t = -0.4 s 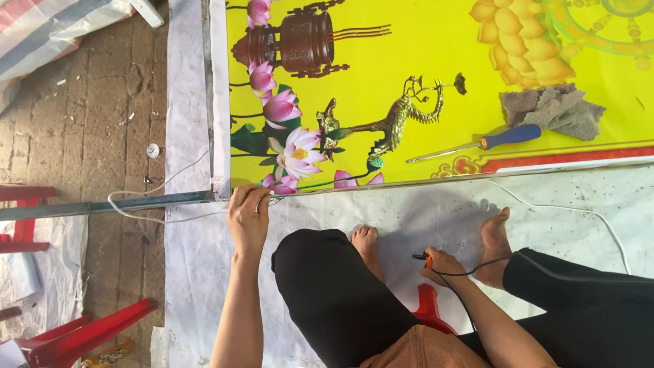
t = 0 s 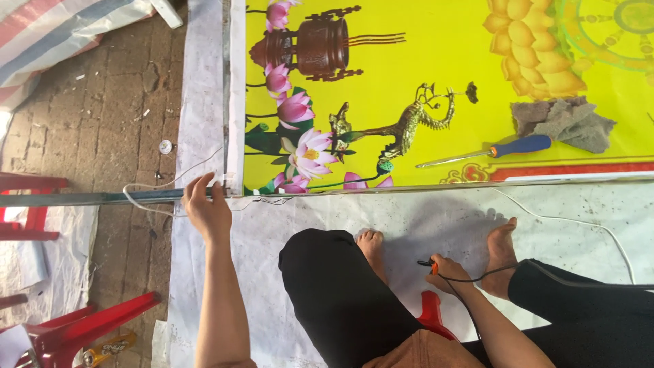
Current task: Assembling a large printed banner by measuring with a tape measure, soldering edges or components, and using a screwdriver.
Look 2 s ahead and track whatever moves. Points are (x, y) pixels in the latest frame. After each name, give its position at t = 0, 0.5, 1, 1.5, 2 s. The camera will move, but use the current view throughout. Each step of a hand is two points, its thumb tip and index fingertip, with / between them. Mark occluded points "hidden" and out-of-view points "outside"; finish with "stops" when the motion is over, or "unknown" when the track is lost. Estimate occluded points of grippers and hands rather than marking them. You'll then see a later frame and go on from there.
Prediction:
orange soldering iron with black cord: (433, 268) (434, 267) (435, 267) (436, 266) (430, 255)
left hand: (218, 184)/(214, 178) (224, 187)/(227, 175) (232, 183)/(230, 171) (220, 177)/(222, 176) (215, 175)/(214, 174)
right hand: (426, 280)/(432, 260) (426, 280)/(433, 260) (427, 280)/(434, 260) (426, 278)/(436, 259) (430, 256)/(434, 247)

